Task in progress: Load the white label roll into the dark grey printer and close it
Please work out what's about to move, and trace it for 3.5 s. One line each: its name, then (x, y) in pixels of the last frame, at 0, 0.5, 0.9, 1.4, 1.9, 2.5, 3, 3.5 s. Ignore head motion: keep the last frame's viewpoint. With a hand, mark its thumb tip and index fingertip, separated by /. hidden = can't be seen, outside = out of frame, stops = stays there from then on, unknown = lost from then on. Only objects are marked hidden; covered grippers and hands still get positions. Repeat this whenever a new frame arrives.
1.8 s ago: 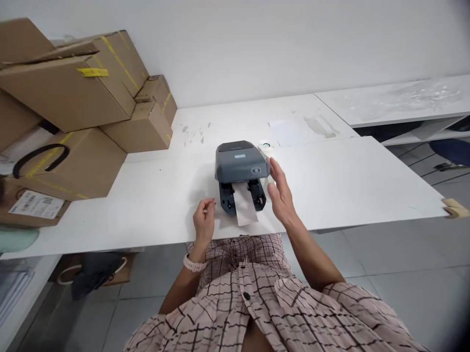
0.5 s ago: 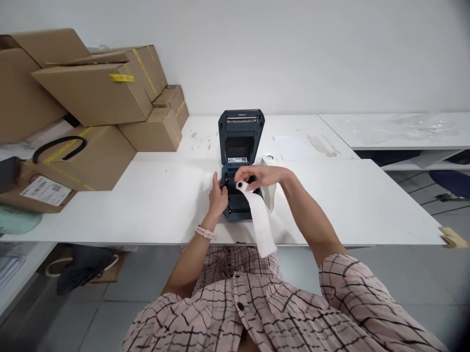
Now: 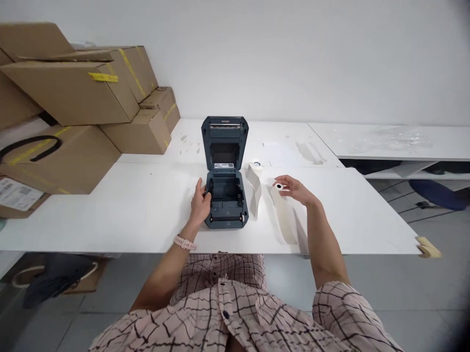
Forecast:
large white label roll: (256, 169) (256, 169) (257, 162) (226, 185) (228, 190) (224, 189) stops
left hand: (210, 192)/(200, 179) (210, 192)/(200, 177) (211, 192)/(201, 178) (211, 194)/(202, 178) (211, 194)/(201, 178) (212, 191)/(205, 179) (214, 198)/(207, 188) (213, 215)/(202, 200)
right hand: (277, 193)/(275, 182) (263, 177)/(259, 160) (254, 164)/(251, 154) (224, 197)/(219, 183) (220, 200)/(218, 186) (218, 231)/(215, 213) (220, 229)/(217, 203) (251, 125)/(238, 118)

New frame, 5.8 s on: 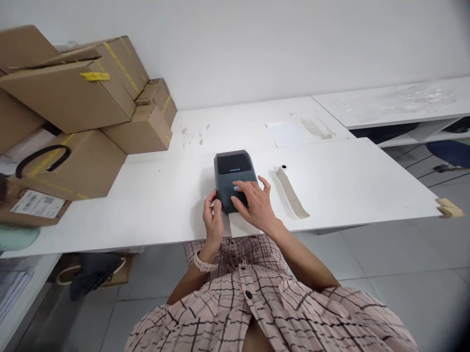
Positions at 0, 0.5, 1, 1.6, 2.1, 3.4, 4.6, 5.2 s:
dark grey label printer with hinged lid: (236, 180) (236, 182) (232, 162) (231, 157) (231, 157) (232, 160) stops
small white paper roll: (283, 169) (283, 169) (283, 169) hidden hidden (283, 175) (233, 183) (234, 184)
large white label roll: (233, 177) (233, 177) (233, 177) (233, 177) (242, 170) (263, 160) stops
left hand: (216, 201)/(214, 193) (211, 205)/(214, 191) (214, 164)/(208, 153) (220, 184)/(218, 175) (221, 185)/(219, 174) (222, 185)/(218, 174) (228, 180)/(220, 170) (239, 213)/(218, 195)
right hand: (235, 198)/(231, 188) (268, 198)/(259, 187) (250, 141)/(256, 120) (231, 170)/(219, 150) (248, 183)/(226, 154) (283, 179)/(268, 173) (238, 207)/(230, 200) (258, 97)/(247, 97)

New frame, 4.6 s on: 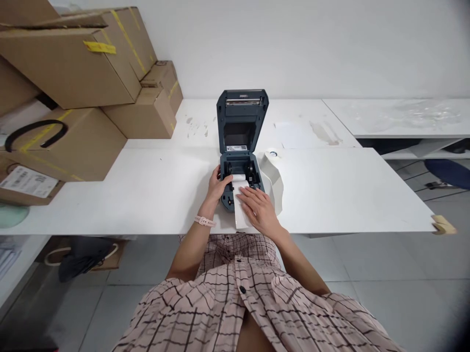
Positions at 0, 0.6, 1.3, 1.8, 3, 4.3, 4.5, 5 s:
dark grey label printer with hinged lid: (239, 153) (240, 155) (242, 178) (242, 179) (246, 174) (240, 153) stops
small white paper roll: (239, 179) (240, 179) hidden hidden hidden (239, 179) (270, 175) (298, 183)
left hand: (233, 175)/(225, 164) (243, 210)/(221, 189) (237, 189)/(226, 175) (225, 207)/(225, 212) (220, 189)/(220, 173) (224, 177)/(220, 162) stops
right hand: (242, 203)/(234, 195) (278, 90)/(263, 89) (255, 186)/(261, 172) (256, 186)/(262, 170) (269, 195)/(273, 173) (244, 182)/(233, 176) (272, 184)/(256, 169) (294, 190)/(289, 181)

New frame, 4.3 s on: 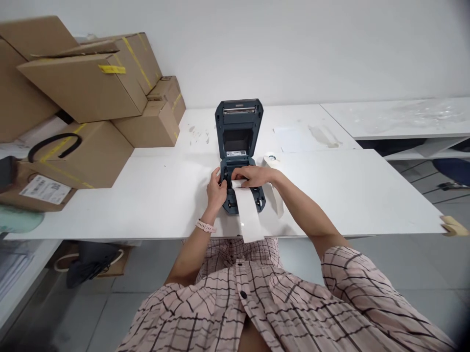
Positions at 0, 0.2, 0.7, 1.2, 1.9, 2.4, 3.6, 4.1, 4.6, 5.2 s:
dark grey label printer with hinged lid: (239, 158) (239, 158) (239, 158) (240, 159) (240, 156) (239, 158) (239, 158) (239, 160) (243, 181) (242, 180)
small white paper roll: (239, 183) (265, 178) (296, 185) stops
large white label roll: (270, 161) (270, 161) (270, 161) (272, 162) (240, 174) stops
left hand: (225, 181)/(220, 167) (225, 181)/(220, 168) (225, 181)/(222, 169) (224, 181)/(223, 167) (224, 181)/(221, 168) (225, 180)/(223, 168) (237, 196)/(221, 181) (240, 207)/(220, 187) (222, 194)/(211, 183) (233, 195)/(224, 183)
right hand: (243, 186)/(234, 180) (269, 187)/(254, 172) (294, 192)/(289, 184) (274, 170)/(267, 158) (239, 186)/(233, 172) (238, 203)/(231, 188) (238, 219)/(233, 201) (260, 93)/(249, 94) (257, 190)/(261, 178) (258, 193)/(262, 177)

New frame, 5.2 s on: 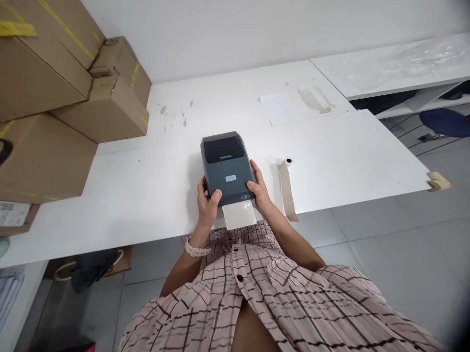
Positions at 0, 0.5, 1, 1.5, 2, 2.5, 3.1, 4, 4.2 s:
dark grey label printer with hinged lid: (228, 169) (228, 172) (227, 173) (228, 176) (227, 163) (220, 143) stops
large white label roll: (225, 164) (225, 164) (225, 164) (225, 164) (225, 164) (225, 164) (225, 163) (262, 144) (262, 144)
left hand: (219, 189)/(209, 175) (228, 212)/(225, 214) unknown
right hand: (248, 182)/(251, 161) (248, 181)/(250, 161) (242, 188)/(248, 162) (251, 188)/(252, 168) (272, 158)/(262, 137) (223, 103)/(238, 67) (225, 176)/(204, 147) (276, 146)/(276, 124) unknown

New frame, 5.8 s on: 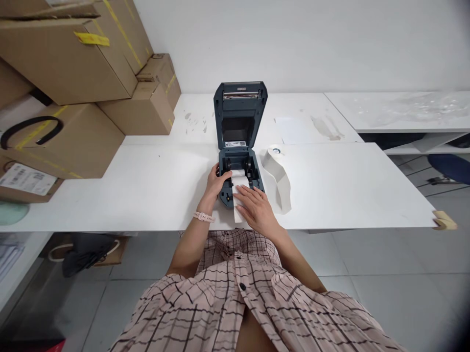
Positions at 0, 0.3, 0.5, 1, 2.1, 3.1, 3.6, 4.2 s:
dark grey label printer with hinged lid: (239, 149) (239, 149) (239, 149) (243, 172) (242, 175) (243, 175) (243, 157) (238, 149)
left hand: (231, 171)/(225, 162) (234, 180)/(225, 170) (240, 200)/(223, 181) (209, 191)/(203, 178) (246, 211)/(239, 224) (222, 197)/(218, 183) (224, 168)/(214, 156) (226, 174)/(218, 155)
right hand: (237, 205)/(230, 195) (249, 201)/(240, 179) (277, 107)/(273, 88) (266, 167)/(256, 157) (255, 186)/(262, 169) (269, 192)/(266, 178) (273, 152)/(269, 134) (238, 172)/(235, 174)

